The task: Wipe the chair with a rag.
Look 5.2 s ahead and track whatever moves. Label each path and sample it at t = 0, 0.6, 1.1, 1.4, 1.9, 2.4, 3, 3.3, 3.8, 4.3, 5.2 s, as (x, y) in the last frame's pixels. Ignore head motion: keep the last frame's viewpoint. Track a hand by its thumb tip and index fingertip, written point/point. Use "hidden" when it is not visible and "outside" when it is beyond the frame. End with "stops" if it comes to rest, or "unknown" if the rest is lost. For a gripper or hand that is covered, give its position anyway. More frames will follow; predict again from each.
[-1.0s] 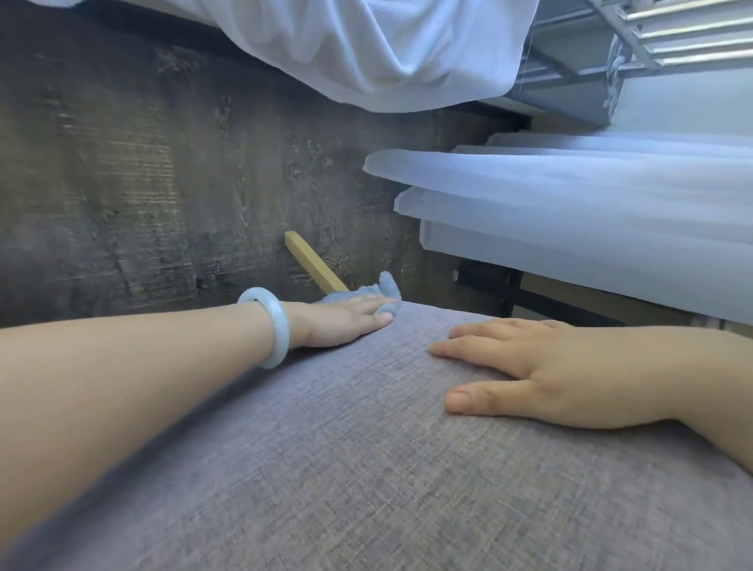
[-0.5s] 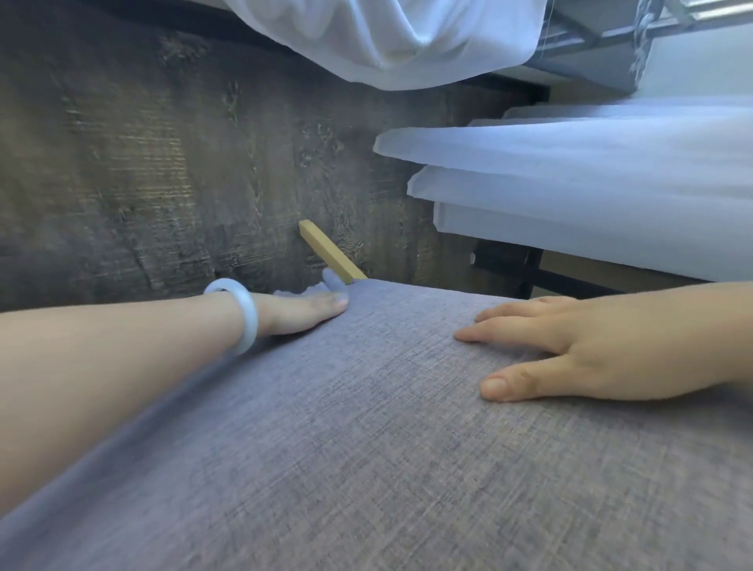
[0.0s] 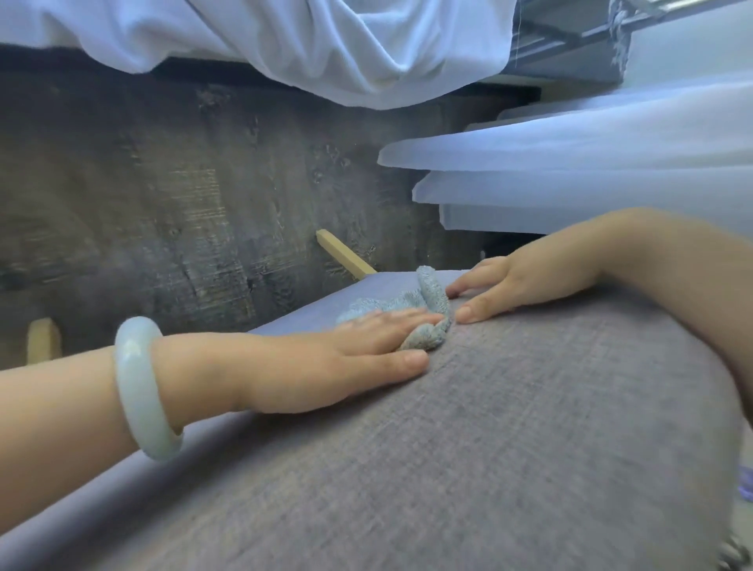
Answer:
small grey rag: (412, 311) (298, 348) (393, 312) (284, 333) (388, 393) (734, 507) hidden hidden hidden hidden outside
left hand: (429, 349)/(453, 302) (328, 378)/(326, 349) (405, 333)/(426, 310) (301, 339)/(308, 341) (431, 435)/(394, 368) outside unknown
right hand: (448, 316)/(433, 295) (682, 319)/(547, 342) (666, 301)/(559, 337) (664, 295)/(553, 337) (631, 284)/(562, 336) (649, 323)/(568, 306) outside/(482, 446) unknown

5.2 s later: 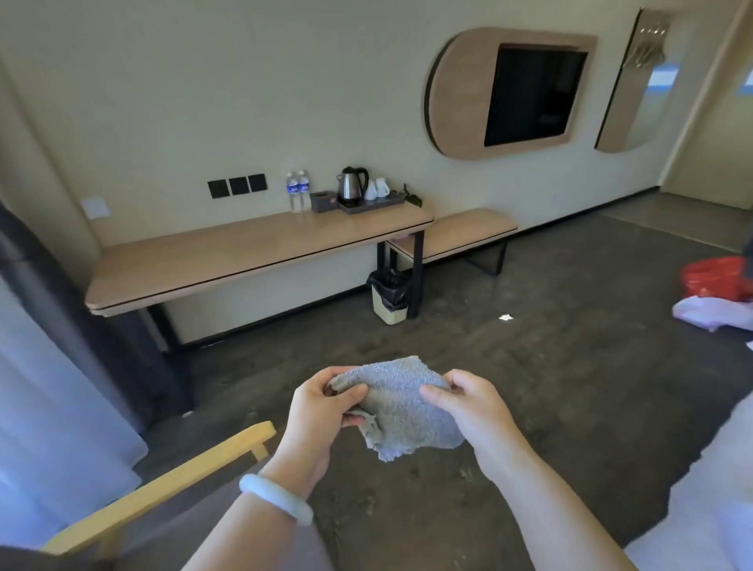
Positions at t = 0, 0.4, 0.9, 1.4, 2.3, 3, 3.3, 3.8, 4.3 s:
small grey rag: (398, 406) (422, 307) (421, 270) (328, 250) (172, 220) (122, 217) (113, 232) (121, 243) (115, 246)
left hand: (364, 388)/(364, 375) (390, 303)/(394, 280) (406, 248)/(412, 258) (312, 242)/(318, 246) (156, 223)/(153, 211) (101, 218)/(102, 213) (96, 227)/(94, 222) (117, 246)/(108, 237) (118, 253)/(108, 246)
right hand: (422, 387)/(445, 406) (445, 282)/(435, 289) (440, 267)/(435, 272) (340, 234)/(330, 237) (187, 215)/(181, 208) (135, 214)/(135, 211) (128, 223)/(128, 224) (125, 247)/(134, 250) (118, 250)/(113, 243)

